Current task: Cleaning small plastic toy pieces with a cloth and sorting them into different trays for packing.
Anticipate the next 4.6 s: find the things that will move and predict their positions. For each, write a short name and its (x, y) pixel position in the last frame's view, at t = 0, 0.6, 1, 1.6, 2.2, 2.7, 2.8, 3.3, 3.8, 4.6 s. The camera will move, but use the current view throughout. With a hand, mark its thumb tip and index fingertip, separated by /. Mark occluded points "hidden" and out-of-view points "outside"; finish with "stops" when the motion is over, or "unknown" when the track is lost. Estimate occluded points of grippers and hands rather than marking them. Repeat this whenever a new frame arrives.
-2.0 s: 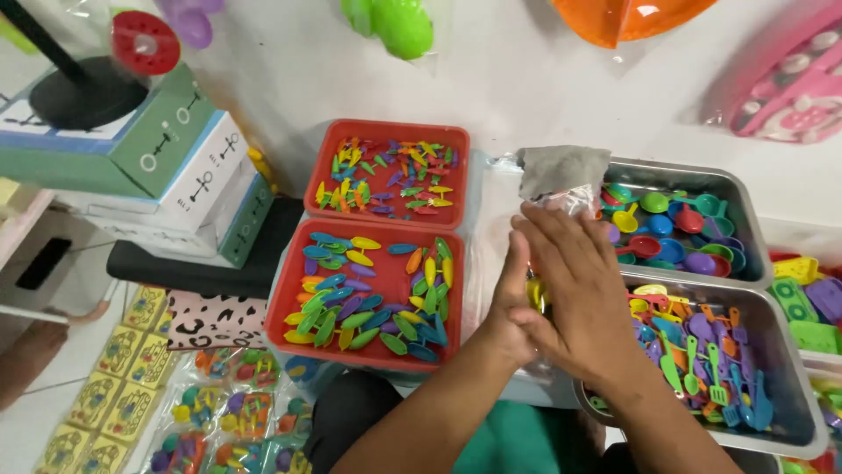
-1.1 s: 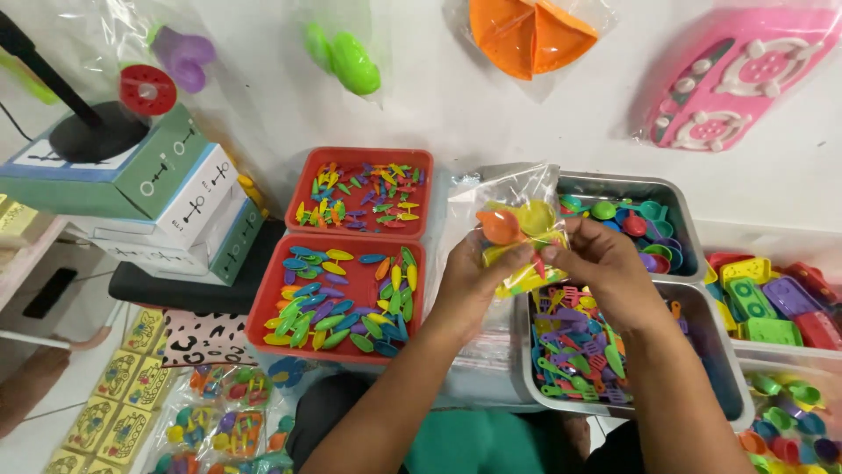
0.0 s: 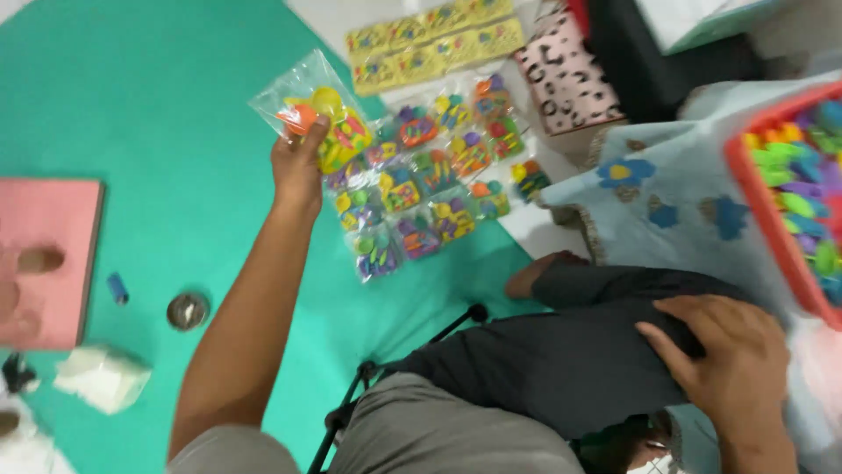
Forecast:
clear bag of toy kitchen pieces: (320, 116) (443, 204) (446, 204) (458, 196) hidden hidden hidden hidden hidden hidden
left hand: (319, 125)/(315, 115) (440, 206)/(430, 207) (448, 204)/(436, 209) (465, 200)/(426, 201) (506, 174)/(493, 143) (726, 152)/(740, 105) (711, 168)/(723, 126) (720, 192)/(707, 157) outside outside
right hand: (649, 324)/(668, 309) (636, 286)/(647, 276) (624, 295)/(637, 286) (632, 265)/(643, 257) (787, 186)/outside outside outside outside outside outside

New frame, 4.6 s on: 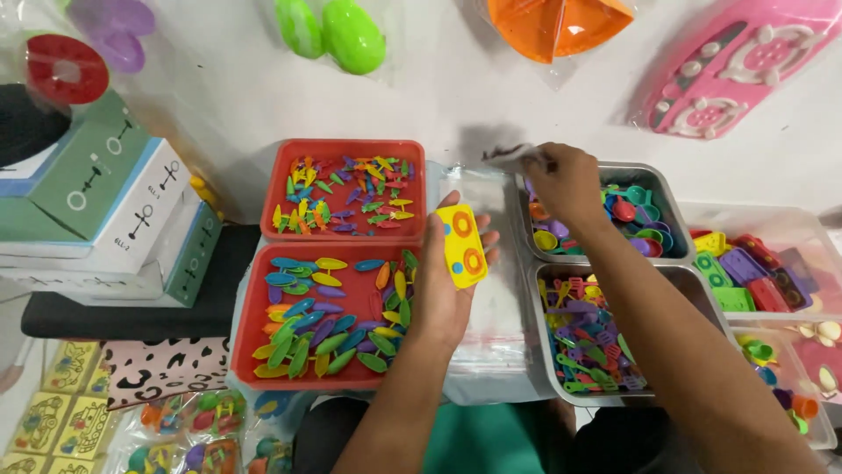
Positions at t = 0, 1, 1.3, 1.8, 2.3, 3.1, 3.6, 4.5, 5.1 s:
yellow toy stove: (462, 245) (486, 286) (493, 298) (514, 290) (507, 266) (493, 245) (474, 249) (527, 274) (505, 241)
grey cleaning cloth: (514, 157) (515, 238) (508, 246) (526, 256) (534, 254) (492, 298) (514, 297) (561, 259) (516, 266)
left hand: (427, 216)/(453, 196) (506, 258)/(537, 254) (476, 253)/(513, 259) (517, 251)/(538, 238) (495, 240)/(528, 216) (471, 235)/(494, 202) (433, 225)/(468, 194) (524, 246)/(548, 224) (465, 241)/(526, 223)
right hand: (530, 169)/(532, 161) (536, 272)/(536, 250) (538, 290)/(529, 258) (539, 284)/(546, 244) (538, 274)/(536, 251) (510, 322)/(503, 286) (521, 314)/(521, 292) (562, 279)/(563, 243) (516, 318)/(500, 279)

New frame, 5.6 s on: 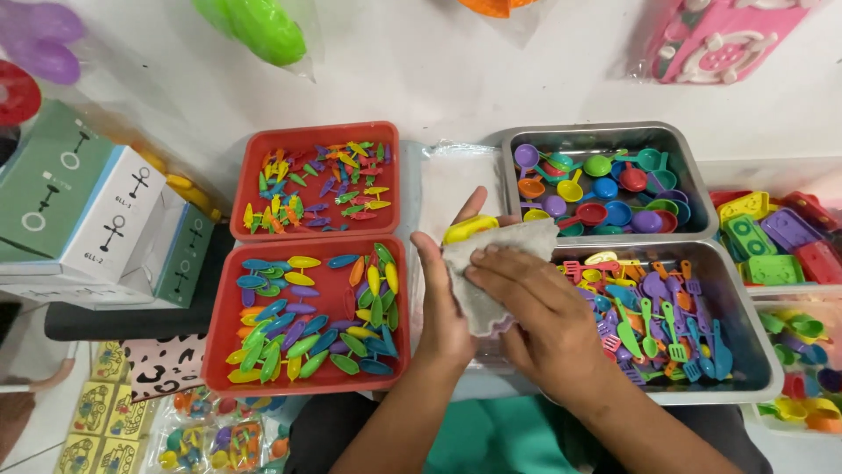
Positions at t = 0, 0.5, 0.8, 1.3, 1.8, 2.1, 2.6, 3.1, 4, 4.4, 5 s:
yellow toy stove: (470, 233) (481, 264) (488, 252) (485, 247) (440, 256) (445, 264) (478, 280) (489, 254) (505, 253) (442, 261) (432, 276)
grey cleaning cloth: (491, 263) (503, 279) (524, 269) (509, 300) (480, 328) (502, 329) (510, 296) (487, 303) (487, 279) (460, 313) (506, 318)
left hand: (407, 239)/(483, 192) (465, 243)/(511, 209) (483, 265)/(501, 209) (447, 251)/(497, 202) (369, 245)/(434, 190) (376, 235)/(443, 195) (434, 229)/(507, 217) (431, 238)/(517, 215) (443, 238)/(513, 215) (378, 229)/(438, 196) (357, 233)/(425, 196)
right hand: (497, 314)/(472, 271) (502, 306)/(493, 257) (516, 279)/(515, 242) (500, 323)/(501, 280) (468, 346)/(465, 318) (486, 326)/(484, 305) (503, 294)/(503, 270) (500, 300)/(474, 287) (503, 307)/(477, 291) (473, 347)/(444, 315) (507, 329)/(493, 299)

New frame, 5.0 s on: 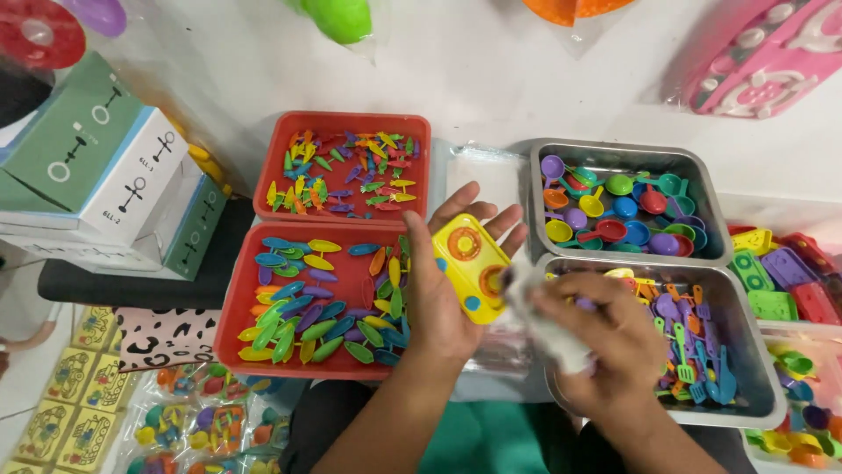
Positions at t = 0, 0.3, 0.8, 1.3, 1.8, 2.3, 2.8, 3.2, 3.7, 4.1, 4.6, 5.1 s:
yellow toy stove: (472, 267) (495, 280) (538, 264) (521, 338) (503, 287) (512, 326) (533, 283) (505, 257) (462, 260) (493, 275) (495, 274) (519, 299)
grey cleaning cloth: (543, 316) (533, 297) (521, 299) (535, 302) (526, 294) (537, 293) (560, 275) (517, 303) (515, 293) (527, 288) (527, 291) (541, 271)
left hand: (403, 215)/(472, 187) (434, 224)/(517, 201) (477, 242)/(553, 233) (505, 246)/(564, 246) (465, 227)/(532, 217) (503, 238)/(539, 237) (515, 254)/(552, 209) (452, 240)/(527, 196) (379, 220)/(476, 187) (430, 216)/(526, 208) (439, 211)/(530, 206) (496, 236)/(555, 227)
right hand: (542, 327)/(533, 296) (534, 310)/(524, 278) (530, 328)/(513, 287) (545, 323)/(522, 282) (550, 335)/(519, 275) (555, 299)/(519, 276) (560, 274)/(547, 257) (529, 340)/(513, 289) (539, 332)/(512, 284) (539, 309)/(523, 267) (546, 324)/(524, 275) (549, 274)/(538, 262)

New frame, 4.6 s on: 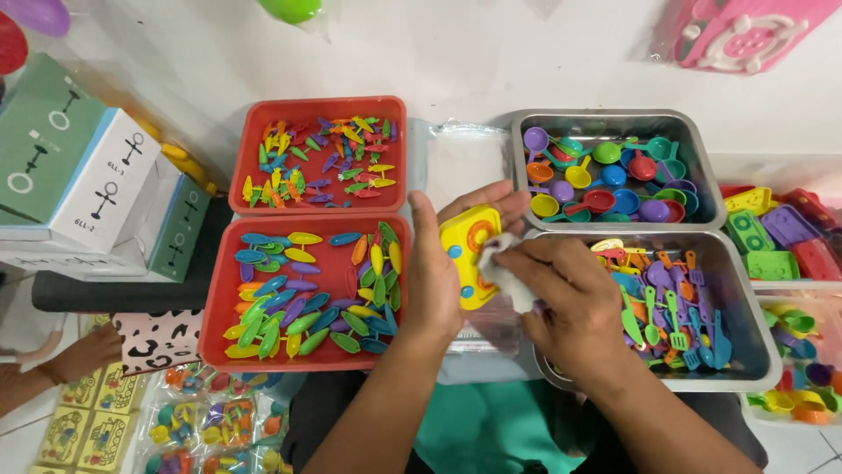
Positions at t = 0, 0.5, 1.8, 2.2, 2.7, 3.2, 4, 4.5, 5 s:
yellow toy stove: (471, 255) (497, 280) (440, 225) (425, 233) (454, 271) (477, 321) (456, 236) (544, 271) (530, 234)
grey cleaning cloth: (505, 271) (516, 249) (473, 264) (471, 274) (494, 251) (515, 262) (496, 269) (595, 250) (632, 243)
left hand: (406, 194)/(505, 182) (465, 216)/(534, 202) (381, 200)/(450, 185) (355, 187)/(426, 161) (418, 193)/(511, 194) (462, 220)/(507, 210) (420, 196)/(469, 197) (544, 244)/(569, 254) (506, 223)/(537, 206)
right hand: (528, 304)/(501, 255) (524, 252)/(512, 241) (480, 330)/(453, 275) (495, 329)/(453, 279) (505, 313)/(476, 239) (497, 309)/(479, 244) (496, 302)/(473, 258) (569, 240)/(574, 214) (635, 206)/(631, 203)

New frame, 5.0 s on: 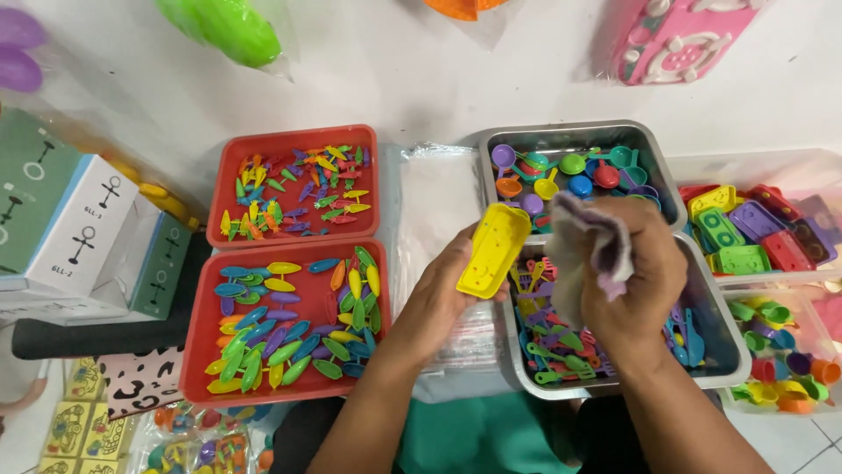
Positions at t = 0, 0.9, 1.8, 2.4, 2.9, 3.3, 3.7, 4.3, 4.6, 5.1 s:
grey cleaning cloth: (585, 253) (520, 264) (529, 268) (535, 241) (512, 243) (515, 252) (534, 264) (537, 255) (531, 266) (503, 267)
left hand: (467, 241)/(500, 222) (476, 246)/(492, 191) (475, 252)/(499, 217) (482, 254)/(508, 214) (480, 247)/(501, 214) (462, 248)/(497, 229) (466, 247)/(494, 237) (468, 242)/(497, 235) (463, 244)/(494, 236) (456, 247)/(492, 234)
right hand: (584, 218)/(581, 215) (510, 257)/(501, 237) (508, 254)/(498, 239) (526, 236)/(522, 220) (521, 241)/(512, 233) (512, 248)/(499, 236) (520, 255)/(510, 248) (531, 241)/(518, 230) (519, 249)/(506, 244) (504, 260)/(495, 259)

